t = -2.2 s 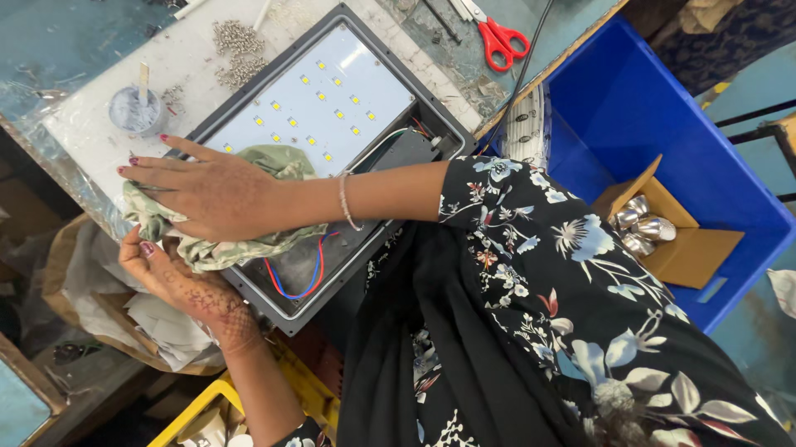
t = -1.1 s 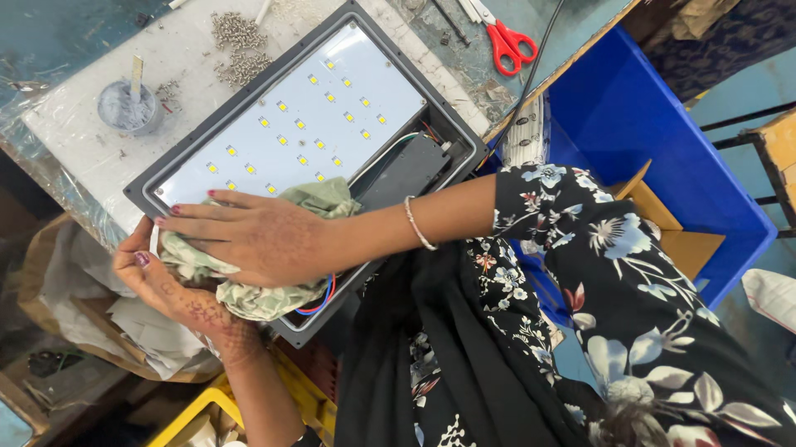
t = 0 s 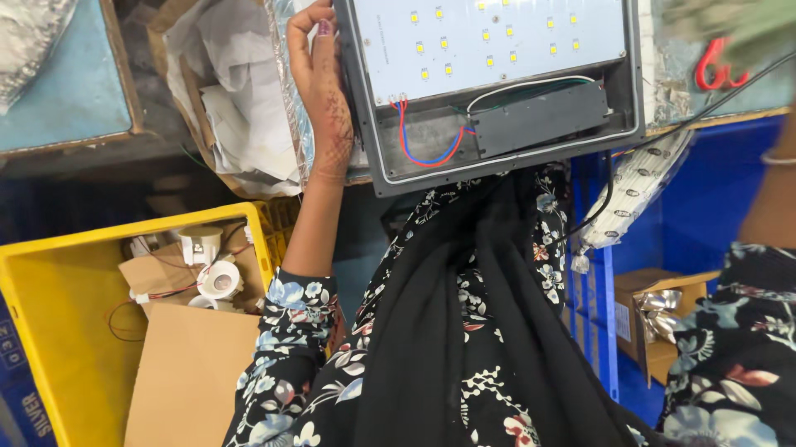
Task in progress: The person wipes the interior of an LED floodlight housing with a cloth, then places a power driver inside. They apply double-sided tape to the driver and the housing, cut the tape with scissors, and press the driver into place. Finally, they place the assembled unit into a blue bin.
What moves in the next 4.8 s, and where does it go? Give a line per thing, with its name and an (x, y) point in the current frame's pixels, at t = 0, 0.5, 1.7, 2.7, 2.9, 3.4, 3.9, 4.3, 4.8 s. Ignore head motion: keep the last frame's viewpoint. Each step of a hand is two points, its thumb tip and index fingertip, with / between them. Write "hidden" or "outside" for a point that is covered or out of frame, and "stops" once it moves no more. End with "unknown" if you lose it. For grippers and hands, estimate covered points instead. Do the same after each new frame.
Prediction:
green patterned cloth: (740, 27) (676, 26) (709, 80) (709, 80) (709, 80) (709, 80) (709, 80) hidden hidden
dark grey power driver with wires: (540, 119) (540, 119) (535, 111) (504, 232) (497, 257) (489, 147) (525, 120) (614, 149) (569, 278)
left hand: (326, 29)/(329, 19) (336, 35)/(326, 17) (337, 42)/(335, 61) (426, 221)/(451, 167) (462, 254)/(498, 216) (451, 185)/(462, 124) (483, 176)/(483, 87) (465, 135)/(476, 131) (469, 163)/(472, 159)
right hand: (636, 33)/(639, 19) (601, 74)/(606, 28) (543, 146)/(525, 97) (540, 207)/(485, 224) (514, 224)/(474, 251) (577, 155)/(534, 160) (609, 119)/(554, 136) (695, 138)/(614, 158) (624, 241)/(585, 237)

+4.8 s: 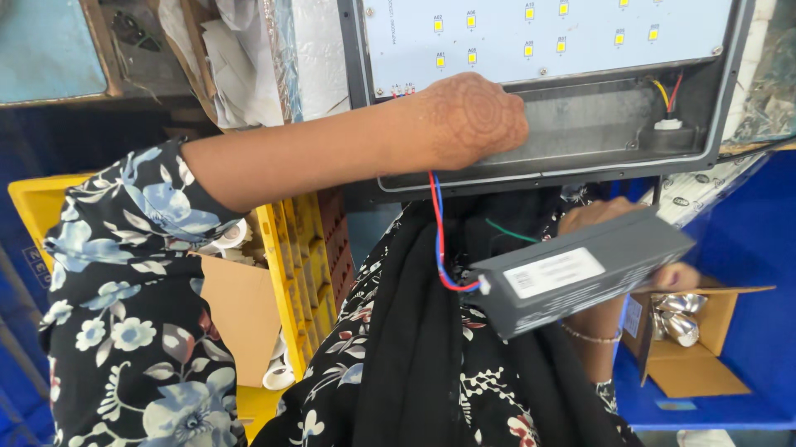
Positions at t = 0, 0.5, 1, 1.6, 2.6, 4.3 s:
dark grey power driver with wires: (578, 273) (515, 269) (496, 259) (497, 252) (499, 231) (513, 93)
left hand: (493, 134)/(497, 129) (464, 123)/(468, 113) (270, 102)/(258, 85) (471, 117)/(477, 123) (278, 105)/(288, 84) outside
right hand: (655, 253)/(609, 240) (588, 274)/(561, 254) (564, 259)/(551, 245) (571, 253)/(554, 228) (582, 227)/(546, 218) (554, 94)/(582, 80)

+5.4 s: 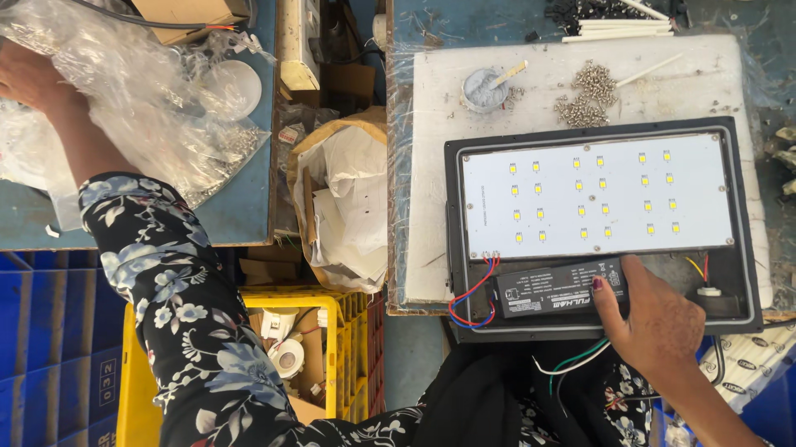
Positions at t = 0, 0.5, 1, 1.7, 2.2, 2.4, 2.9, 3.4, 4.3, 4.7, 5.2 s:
dark grey power driver with wires: (560, 288) (560, 289) (544, 281) (560, 334) (601, 363) (608, 337) (582, 319) (572, 293) (565, 295) stops
yellow tape roll: hidden hidden hidden (447, 426) (502, 410) (515, 400) (532, 388) (533, 374) (548, 354) (595, 375) (509, 410)
right hand: (598, 283)/(624, 270) (598, 285)/(624, 275) (580, 282)/(611, 264) (625, 360)/(621, 352) (672, 390)/(680, 428) (696, 369)/(702, 358) (627, 376)/(609, 294) (617, 323)/(608, 266) (626, 401)/(628, 349) (593, 423)/(578, 382) (594, 372)/(609, 356)

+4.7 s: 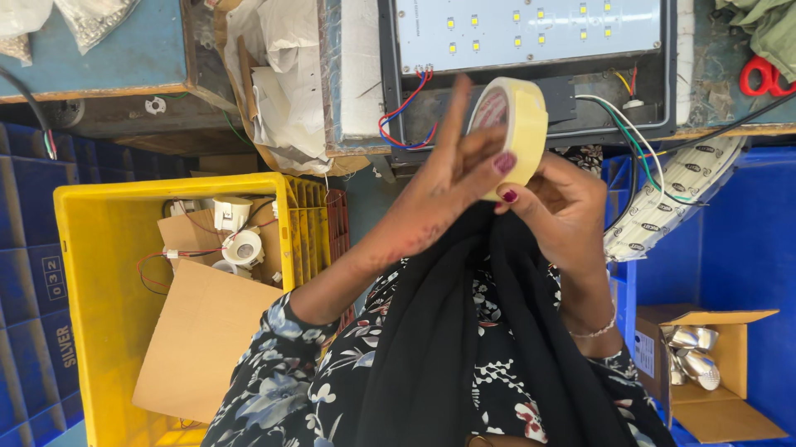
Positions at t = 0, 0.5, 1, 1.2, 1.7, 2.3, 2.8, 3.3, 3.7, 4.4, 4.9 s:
yellow tape roll: (507, 134) (439, 212) (425, 184) (429, 181) (429, 180) (451, 199) (445, 196) (501, 186) (609, 193) (753, 244) outside
left hand: (513, 160)/(481, 70) (455, 236)/(456, 242) (434, 161)/(431, 187) (426, 156)/(434, 197) (418, 151)/(435, 195) (453, 241)/(463, 186) (442, 243)/(460, 189) (488, 227)/(507, 184) (571, 229)/(599, 189) (691, 261)/(715, 238) (750, 248)/(745, 241)
right hand: (507, 189)/(498, 166) (520, 171)/(533, 151) (515, 157)/(541, 130) (514, 155)/(542, 133) (512, 153)/(544, 133) (475, 209)/(479, 172) (467, 219)/(475, 174) (516, 212)/(534, 163) (619, 227)/(659, 179) (742, 282)/(793, 257) outside

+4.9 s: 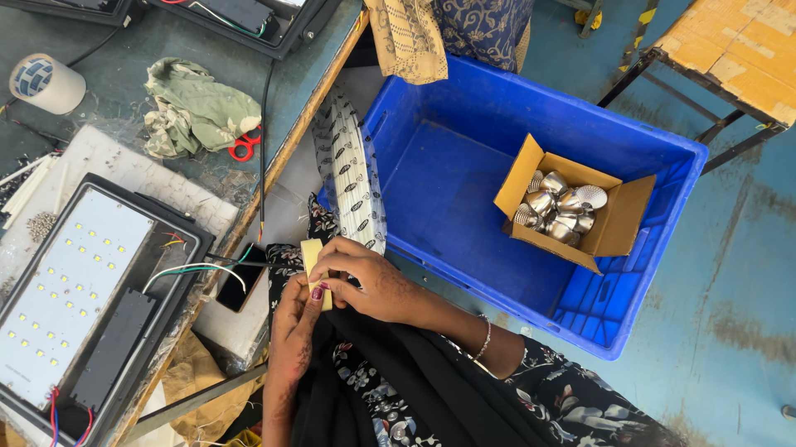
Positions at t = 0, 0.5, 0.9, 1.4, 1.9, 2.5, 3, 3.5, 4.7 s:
yellow tape roll: (316, 273) (316, 275) (323, 275) (326, 278) (319, 329) (255, 427) (104, 263) hidden hidden
left hand: (318, 290)/(325, 280) (315, 296)/(324, 285) (319, 293)/(333, 285) (337, 302)/(338, 282) (329, 342)/(332, 335) outside/(175, 437) outside outside (109, 442)/outside
right hand: (322, 286)/(311, 282) (321, 289)/(313, 283) (325, 288)/(319, 281) (331, 285)/(330, 277) (330, 315)/(329, 307) (283, 380)/(302, 386) (143, 237)/(146, 226) unknown

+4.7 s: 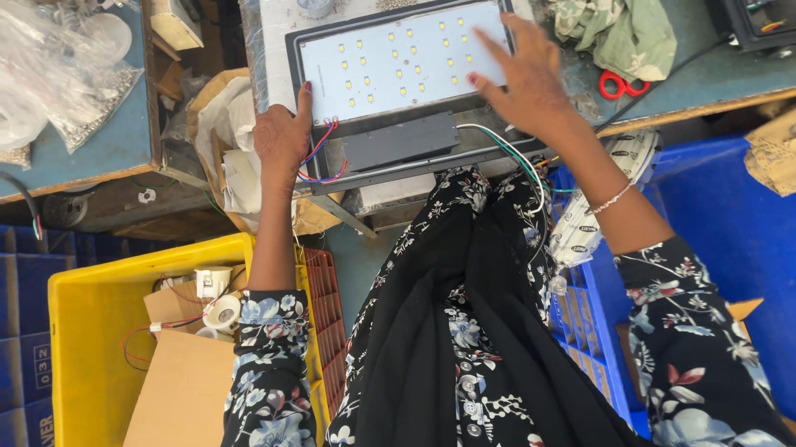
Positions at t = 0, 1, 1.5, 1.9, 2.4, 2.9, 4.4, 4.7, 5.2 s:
yellow tape roll: hidden outside outside (502, 55) (446, 216) (408, 227) (354, 250) (354, 250) (360, 252)
left hand: (308, 88)/(289, 123) (310, 96)/(297, 120) (313, 91)/(301, 123) (311, 96)/(297, 125) (462, 259)/(470, 249) (444, 263)/(442, 254) (381, 243)/(378, 276) (380, 242)/(371, 278) (383, 249)/(375, 283)
right hand: (476, 82)/(481, 36) (446, 101)/(434, 83) outside unknown

